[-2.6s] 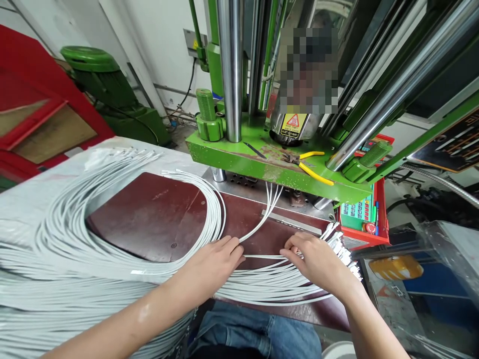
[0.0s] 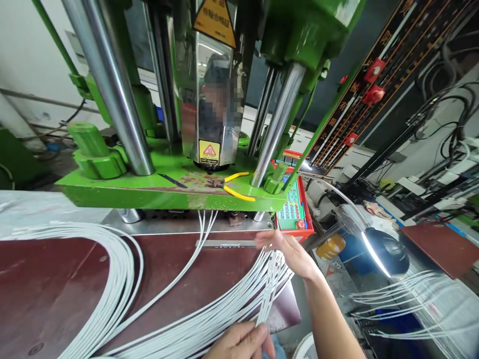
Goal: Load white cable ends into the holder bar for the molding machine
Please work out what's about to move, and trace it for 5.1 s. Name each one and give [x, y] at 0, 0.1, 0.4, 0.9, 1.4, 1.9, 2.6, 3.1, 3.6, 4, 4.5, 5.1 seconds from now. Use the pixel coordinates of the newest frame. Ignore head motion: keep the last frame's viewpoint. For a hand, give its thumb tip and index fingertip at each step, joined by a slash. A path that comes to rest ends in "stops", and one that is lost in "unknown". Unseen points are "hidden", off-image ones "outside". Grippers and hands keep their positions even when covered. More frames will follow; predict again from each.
metal holder bar: [228, 243] [228, 243] [228, 243] [228, 243] [236, 236] [253, 242] [253, 246] [252, 245] [252, 248] stops
bunch of four white cables: [268, 294] [270, 288] [267, 280] [239, 293] [235, 285] [247, 277] [243, 277] [244, 277] [240, 278] [241, 276] [242, 276] [241, 283]
right hand: [275, 232]/[258, 238] [266, 244]/[247, 260] [262, 248]/[242, 255] [235, 247]/[232, 246] [247, 241]/[246, 235] [248, 231]/[240, 230] [248, 236]/[238, 237] [248, 236]/[238, 235] [247, 238]/[237, 237] stops

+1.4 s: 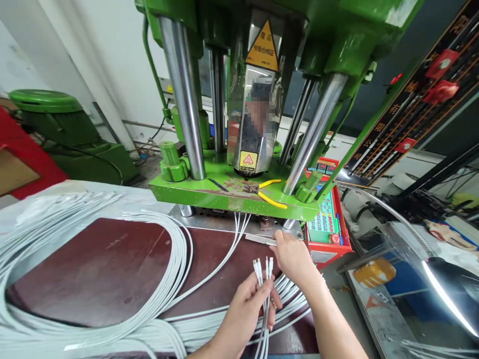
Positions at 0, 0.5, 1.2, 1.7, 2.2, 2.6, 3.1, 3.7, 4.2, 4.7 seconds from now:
metal holder bar: [266, 240] [282, 249] [282, 253] [281, 252] [281, 255] stops
bunch of four white cables: [266, 289] [275, 284] [272, 283] [273, 283] [269, 283] [270, 281] [271, 282] [269, 288] stops
left hand: [276, 275]/[277, 285] [288, 275]/[285, 291] [284, 276]/[283, 290] [282, 272]/[276, 286] [280, 276]/[278, 287] [281, 276]/[279, 286] [277, 268]/[274, 278] [270, 276]/[263, 289] [268, 276]/[260, 289] [268, 268]/[265, 278]
right hand: [277, 246]/[276, 240] [279, 237]/[270, 234] [279, 242]/[268, 242] [278, 242]/[268, 240] [278, 244]/[268, 241] [277, 244]/[267, 241] [277, 244]/[268, 240] [278, 246]/[267, 243] stops

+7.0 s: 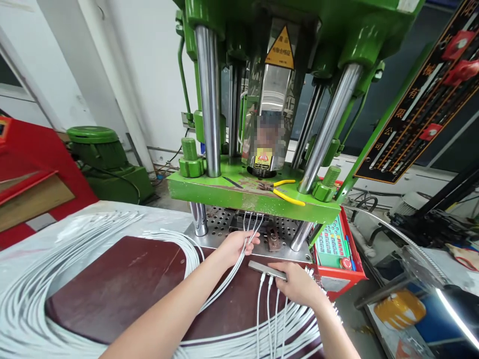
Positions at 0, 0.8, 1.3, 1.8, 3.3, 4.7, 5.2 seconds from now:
metal holder bar: [272, 271] [259, 278] stops
metal holder bar: hidden hidden hidden [253, 237] [269, 281] [330, 336] [333, 333]
bunch of four white cables: [272, 307] [262, 297] stops
bunch of four white cables: [247, 240] [246, 242] [246, 238] [258, 279] [277, 342] outside outside
white plastic runner scrap: hidden hidden hidden [259, 244] [281, 286] hidden hidden
left hand: [257, 230]/[260, 238] [254, 233]/[258, 235] [254, 233]/[258, 235] [264, 279]/[269, 293] [273, 277]/[272, 299] [308, 301]/[299, 327] [321, 300]/[314, 323]

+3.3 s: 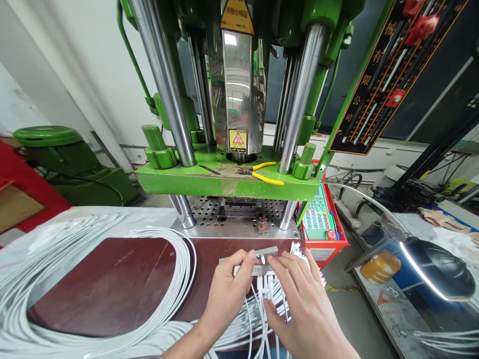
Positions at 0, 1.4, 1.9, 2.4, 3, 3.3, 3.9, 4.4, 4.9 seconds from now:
metal holder bar: [258, 270] [258, 270] [258, 270] [258, 270] [258, 270] [258, 270] [245, 256] [250, 230] [256, 225]
metal holder bar: [249, 255] [305, 292] [306, 289] [308, 215] [233, 239] [225, 233] [230, 234] stops
bunch of four white cables: [260, 299] [260, 299] [260, 299] [260, 299] [260, 299] [260, 299] [257, 290] [260, 267] [263, 261]
bunch of four white cables: [256, 304] [307, 319] [306, 323] [199, 262] [147, 233] [158, 229] [188, 237] stops
left hand: [255, 252]/[256, 271] [288, 268]/[283, 290] [298, 265]/[294, 285] [278, 307]/[274, 313] [154, 221]/[141, 243] [159, 221]/[153, 242] [252, 343]/[242, 348] [264, 285]/[267, 291] [258, 291]/[266, 301]

